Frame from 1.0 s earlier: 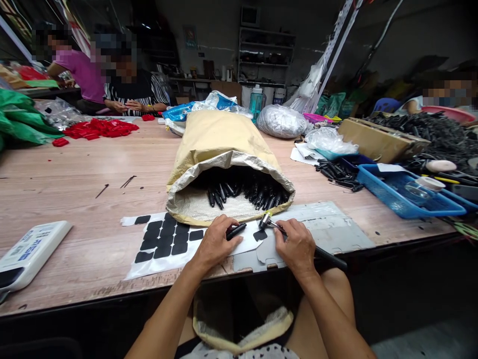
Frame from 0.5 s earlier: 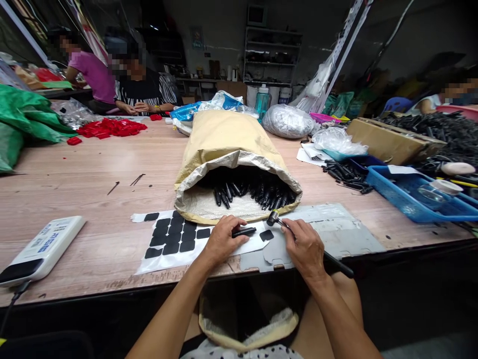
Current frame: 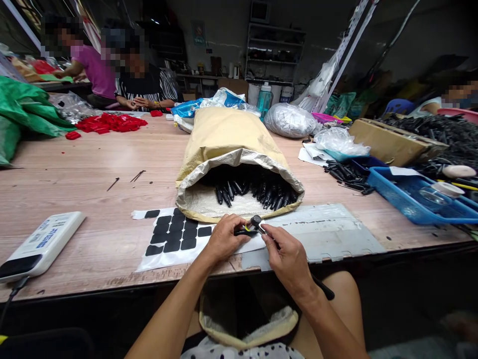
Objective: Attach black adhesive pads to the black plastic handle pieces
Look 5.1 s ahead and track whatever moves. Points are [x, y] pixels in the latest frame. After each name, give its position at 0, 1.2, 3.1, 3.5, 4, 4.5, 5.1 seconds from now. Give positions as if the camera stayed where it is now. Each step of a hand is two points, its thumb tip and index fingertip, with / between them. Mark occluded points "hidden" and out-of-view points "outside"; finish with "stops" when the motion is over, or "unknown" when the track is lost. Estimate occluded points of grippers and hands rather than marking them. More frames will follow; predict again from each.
small hammer with black grip: [272, 238] [285, 227] stops
black plastic handle piece: [219, 195] [219, 195] [219, 195] [219, 195] [221, 195] [244, 220] [243, 229]
left hand: [248, 237]/[249, 229] [245, 237]/[249, 231] [247, 286]/[247, 276] [247, 220]/[245, 231] [222, 202]/[218, 203] [252, 225]/[251, 220] [246, 232]/[247, 227]
right hand: [268, 235]/[261, 225] [281, 223]/[277, 218] stops

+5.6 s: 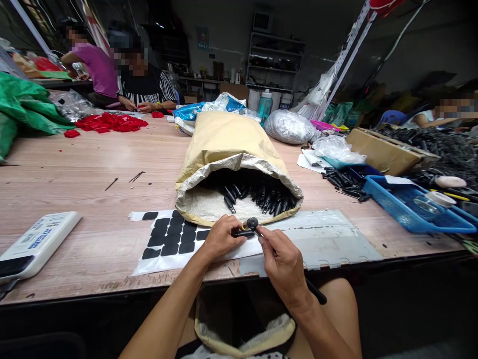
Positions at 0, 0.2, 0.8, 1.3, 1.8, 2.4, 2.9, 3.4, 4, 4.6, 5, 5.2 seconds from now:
small hammer with black grip: [269, 243] [267, 245] [286, 235] [284, 231] [283, 232] [284, 232] [284, 232] [284, 232] [284, 232] [282, 238] [268, 247] [274, 242]
black plastic handle piece: [229, 205] [229, 205] [229, 205] [229, 205] [229, 205] [229, 205] [229, 205] [232, 205] [247, 226] [244, 234] [238, 234] [243, 234]
left hand: [244, 237]/[244, 236] [243, 237]/[246, 236] [242, 238]/[247, 233] [240, 239]/[246, 234] [248, 242]/[250, 239] [254, 317]/[257, 312] unknown
right hand: [264, 240]/[255, 228] [265, 239]/[255, 229] [281, 228]/[276, 219] stops

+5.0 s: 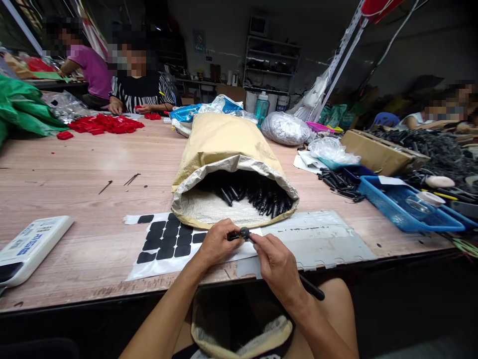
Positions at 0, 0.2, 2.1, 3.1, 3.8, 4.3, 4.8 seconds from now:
small hammer with black grip: [265, 248] [272, 243] [281, 234] [280, 233] [273, 243] [275, 245] [285, 235]
black plastic handle piece: [226, 196] [226, 196] [226, 196] [243, 232] [242, 238] stops
left hand: [242, 239]/[244, 239] [242, 239]/[244, 236] [248, 330]/[255, 313] [241, 235]/[244, 230] [243, 243]/[244, 238] stops
right hand: [264, 244]/[252, 233] [268, 241]/[259, 230] [278, 230]/[274, 223] [278, 231]/[274, 224] [270, 240]/[261, 228] [273, 244]/[262, 232] [280, 233]/[276, 224]

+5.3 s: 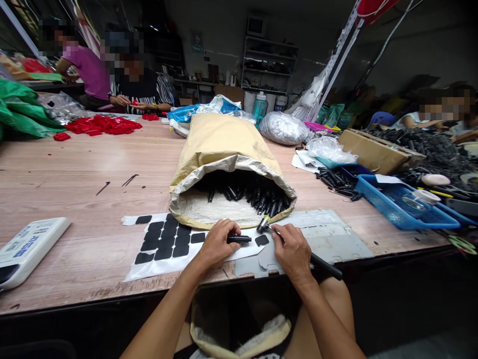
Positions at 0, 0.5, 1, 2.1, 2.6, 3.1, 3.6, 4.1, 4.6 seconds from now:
small hammer with black grip: [279, 235] [279, 236] [279, 235] [279, 235] [279, 236] [270, 242] [269, 242] [279, 236] [277, 236]
black plastic handle piece: [238, 239] [262, 341] hidden hidden hidden hidden hidden hidden hidden
black plastic handle piece: hidden hidden hidden [234, 199] [240, 235] stops
left hand: [235, 244]/[238, 237] [255, 339]/[259, 327] [242, 320]/[248, 300] [233, 203]/[237, 199] [243, 241]/[242, 235] [241, 241]/[240, 236] stops
right hand: [276, 233]/[272, 227] [276, 233]/[272, 227] [276, 233]/[273, 227] [276, 233]/[272, 227] [276, 233]/[272, 227] [265, 238]/[257, 226] [264, 241]/[256, 229] [275, 234]/[271, 227] [276, 235]/[272, 227]

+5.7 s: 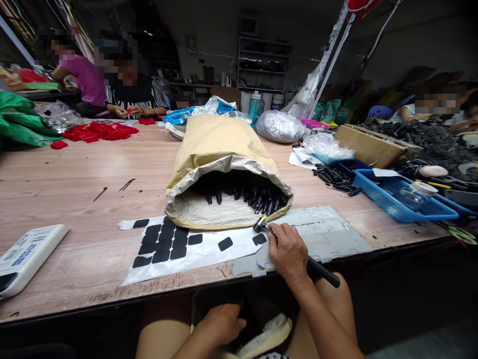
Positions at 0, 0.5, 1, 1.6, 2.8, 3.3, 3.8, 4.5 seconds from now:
black plastic handle piece: [219, 196] [219, 197] [239, 225] [236, 238] [236, 238] [235, 237] [236, 234] hidden
left hand: [247, 328]/[249, 315] [214, 199]/[224, 196] [245, 229]/[244, 225] [238, 243]/[237, 236] [234, 242]/[238, 237] [236, 241]/[238, 237] [236, 234]/[238, 237] [258, 322]/[260, 322]

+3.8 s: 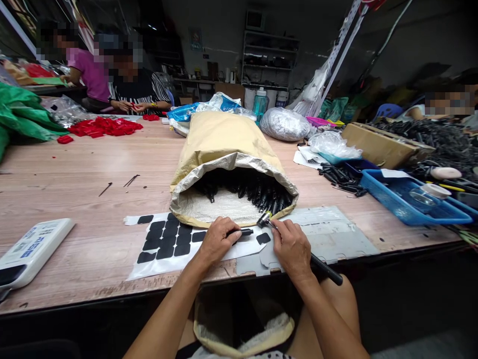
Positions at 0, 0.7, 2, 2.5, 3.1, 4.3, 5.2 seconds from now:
small hammer with black grip: [278, 230] [279, 231] [278, 230] [279, 232] [278, 232] [263, 248] [280, 234]
black plastic handle piece: hidden hidden hidden [232, 211] [239, 222] [239, 237] [242, 237]
left hand: [240, 232]/[242, 235] [262, 320]/[263, 321] [221, 194]/[218, 190] [229, 217]/[226, 205] [238, 226]/[238, 222] [242, 241]/[242, 237] [244, 240]/[244, 237]
right hand: [276, 229]/[272, 221] [277, 230]/[272, 221] [276, 229]/[272, 221] [276, 230]/[272, 221] [276, 229]/[273, 220] [262, 244]/[252, 233] [279, 233]/[274, 224]

